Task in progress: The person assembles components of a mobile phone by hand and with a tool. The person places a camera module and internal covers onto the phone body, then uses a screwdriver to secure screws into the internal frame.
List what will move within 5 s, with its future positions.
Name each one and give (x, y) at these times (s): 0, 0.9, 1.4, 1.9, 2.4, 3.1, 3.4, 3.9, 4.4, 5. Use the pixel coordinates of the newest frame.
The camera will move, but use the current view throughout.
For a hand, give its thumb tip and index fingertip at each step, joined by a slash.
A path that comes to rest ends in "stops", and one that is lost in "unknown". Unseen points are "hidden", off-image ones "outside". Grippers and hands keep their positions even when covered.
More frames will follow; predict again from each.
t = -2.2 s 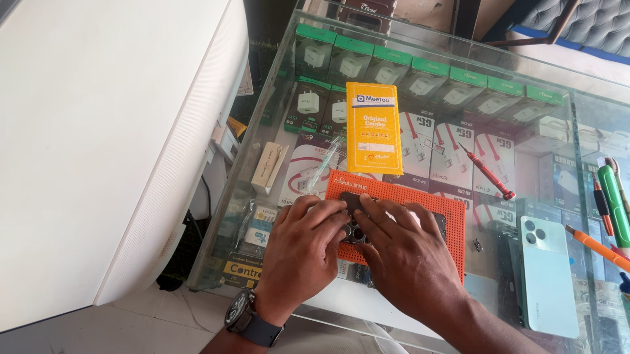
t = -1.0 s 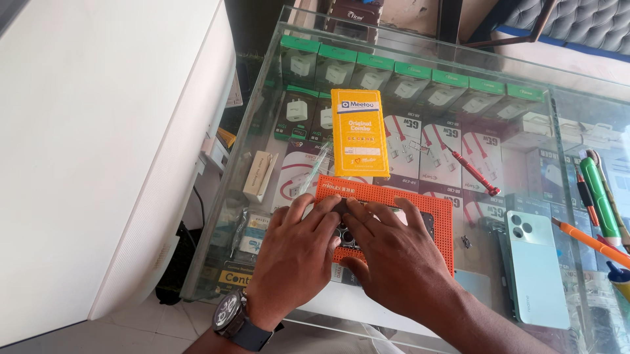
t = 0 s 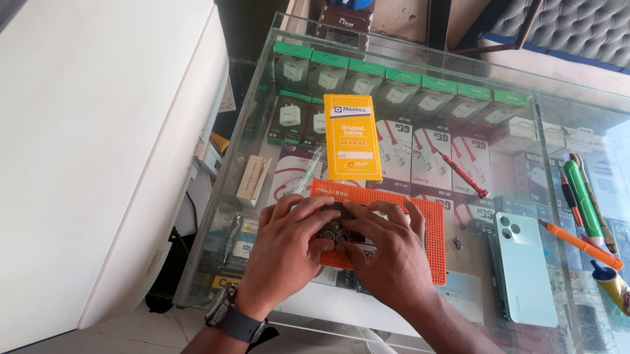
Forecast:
left hand: (315, 246)/(332, 214) (308, 265)/(322, 239) (307, 274)/(320, 246) (312, 239)/(321, 240) (324, 240)/(340, 221) (313, 236)/(326, 230) (309, 257)/(325, 235) (314, 260)/(327, 242) (323, 259)/(334, 234) (327, 259)/(341, 224)
right hand: (346, 249)/(346, 227) (340, 249)/(346, 223) (343, 248)/(347, 223) (345, 249)/(348, 224) (343, 251)/(344, 223) (348, 248)/(346, 221) (360, 242)/(351, 223) (348, 249)/(348, 227) (351, 256)/(348, 227) (489, 193)/(499, 175)

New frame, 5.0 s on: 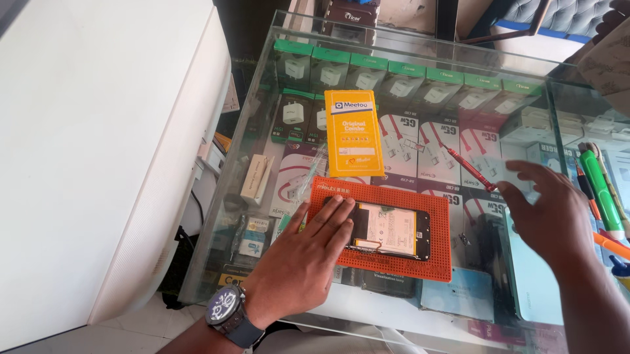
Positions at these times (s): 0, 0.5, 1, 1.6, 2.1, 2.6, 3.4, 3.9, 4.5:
red precision screwdriver: (471, 169) (477, 159) (463, 192) (482, 181) (494, 155) (463, 135) (454, 136) (460, 137) (466, 259)
left hand: (332, 259)/(345, 223) (359, 282)/(349, 212) (359, 280)/(349, 211) (375, 285)/(372, 226) (401, 298)/(413, 238) (394, 287)/(403, 249) (395, 291)/(400, 250) (395, 288)/(400, 250) (392, 264)/(402, 249)
right hand: (499, 186)/(508, 167) (499, 175)/(494, 166) (484, 199)/(472, 192) (471, 196)/(482, 182) (474, 175)/(500, 160) (452, 148)/(477, 137) (447, 148)/(470, 138) (452, 148)/(474, 137) (465, 255)/(477, 250)

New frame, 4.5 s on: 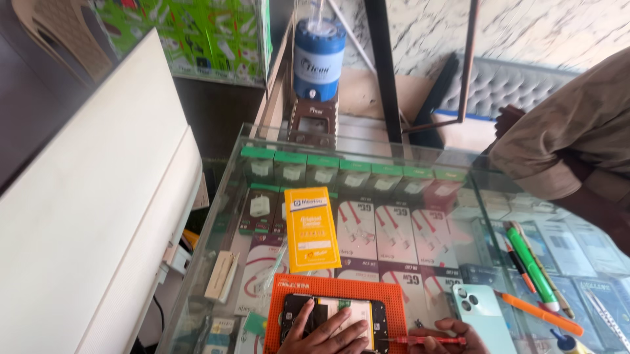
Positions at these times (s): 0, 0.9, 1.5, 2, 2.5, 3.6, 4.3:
red precision screwdriver: (427, 340) (421, 339) (421, 340) (425, 339) (426, 340) (396, 236) (392, 251)
left hand: outside/(362, 338) outside/(359, 340) (350, 353)/(359, 341) outside/(359, 338) outside/(357, 342) outside/(283, 314) outside/(284, 315)
right hand: (429, 331)/(441, 324) (428, 330)/(437, 322) (435, 328)/(432, 321) (431, 333)/(434, 324) (433, 334)/(438, 328) (391, 235)/(407, 224) (387, 254)/(403, 241)

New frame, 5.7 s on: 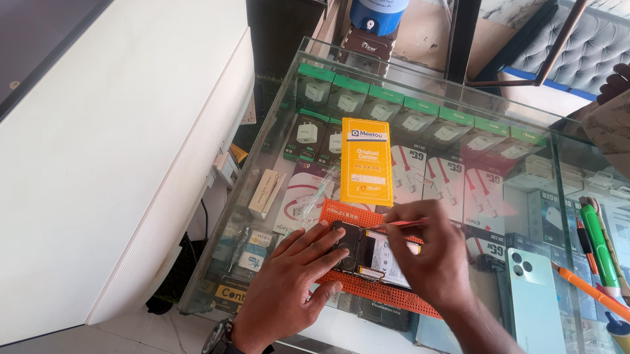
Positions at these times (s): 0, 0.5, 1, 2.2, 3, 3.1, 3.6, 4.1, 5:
red precision screwdriver: (402, 223) (362, 217) (370, 215) (458, 190) (453, 186) (454, 187) (454, 188) (418, 209) (383, 215)
right hand: (390, 225)/(405, 216) (357, 231)/(357, 207) (359, 230)/(365, 199) (446, 191)/(469, 184) (446, 186)/(470, 182) (446, 187)/(471, 183) (448, 186)/(473, 185) (406, 213)/(429, 203) (374, 217)/(396, 209)

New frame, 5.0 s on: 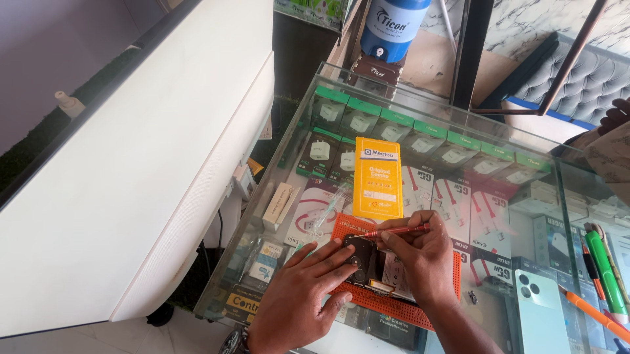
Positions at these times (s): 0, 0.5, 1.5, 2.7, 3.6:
red precision screwdriver: (396, 231) (351, 225) (359, 220) (455, 192) (466, 220)
right hand: (387, 233)/(409, 226) (351, 221)/(358, 219) (357, 220)/(374, 207) (447, 190)/(469, 188) (453, 221)/(478, 218)

